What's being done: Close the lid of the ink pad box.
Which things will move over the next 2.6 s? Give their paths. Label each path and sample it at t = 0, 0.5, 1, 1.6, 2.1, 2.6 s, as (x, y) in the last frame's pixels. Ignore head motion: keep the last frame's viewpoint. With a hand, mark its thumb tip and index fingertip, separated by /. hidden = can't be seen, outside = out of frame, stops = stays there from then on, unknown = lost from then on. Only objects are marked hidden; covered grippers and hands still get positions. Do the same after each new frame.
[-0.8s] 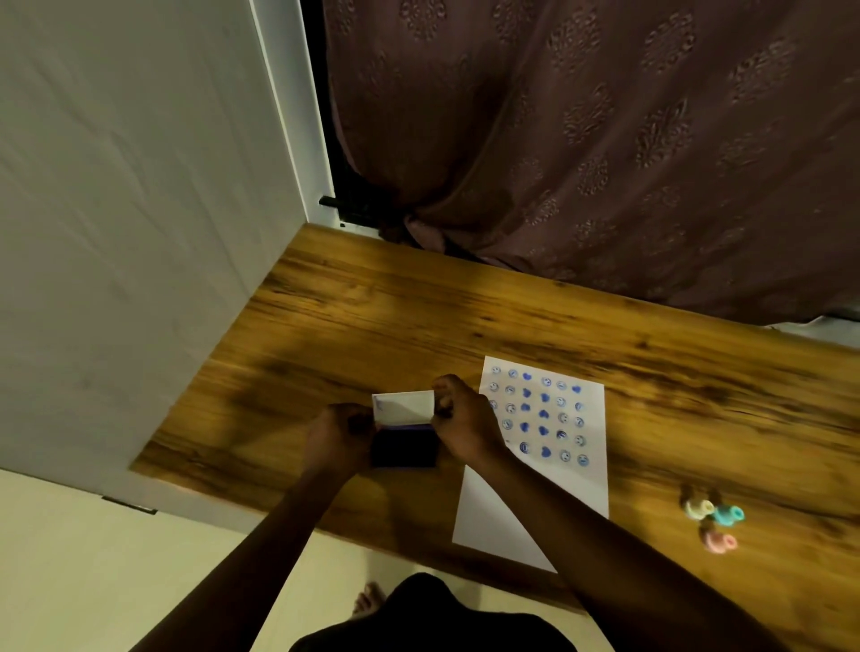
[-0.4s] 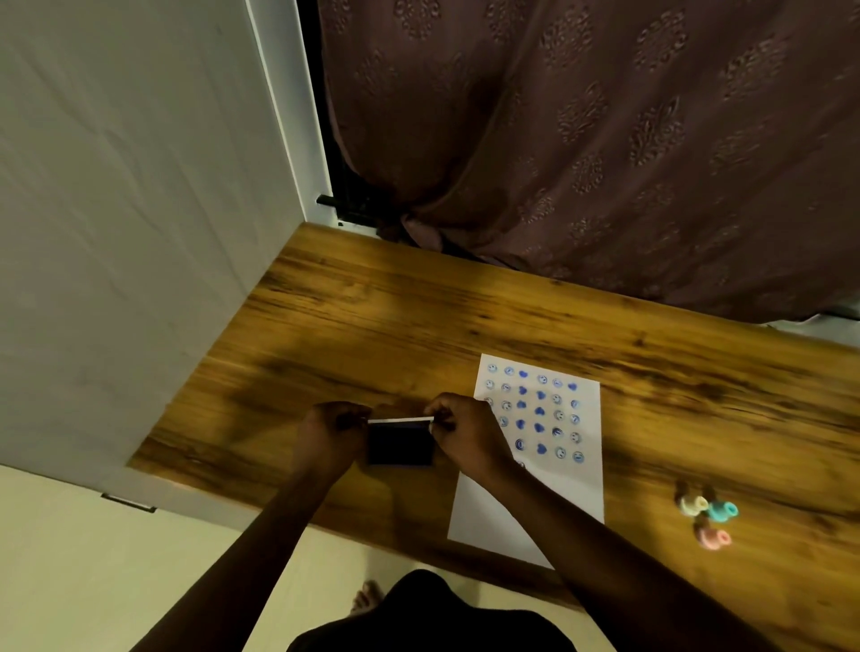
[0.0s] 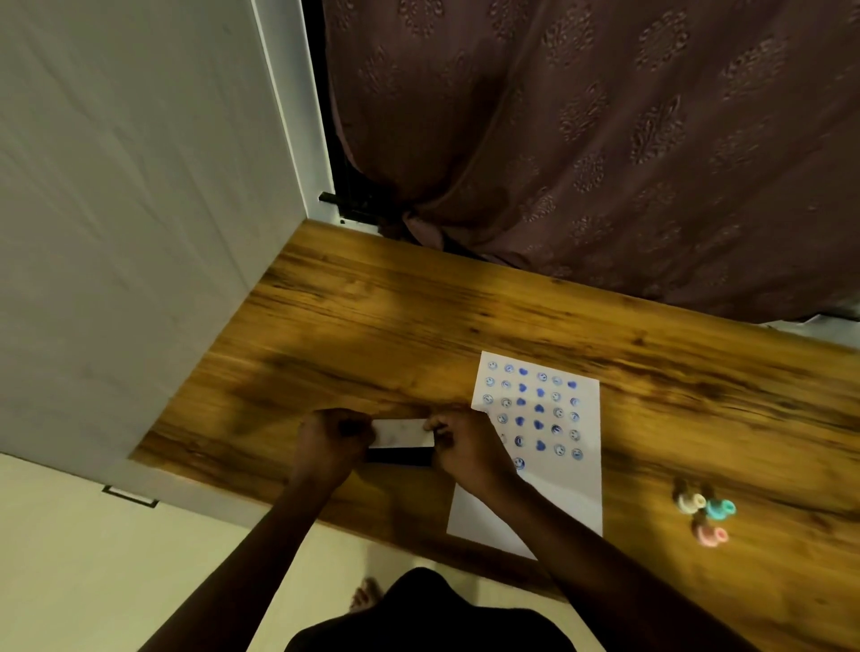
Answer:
ink pad box with white lid: (400, 441) (401, 445) (403, 447) (482, 409) (630, 421) (700, 449)
left hand: (373, 434)/(378, 430) (375, 447)/(372, 432) (376, 449)/(377, 433) (450, 411)/(446, 392) (591, 417)/(588, 397) (670, 443)/(663, 427)
right hand: (438, 442)/(428, 424) (433, 445)/(426, 429) (431, 449)/(431, 440) (514, 418)/(517, 410) (671, 444)/(675, 433) (748, 465)/(739, 458)

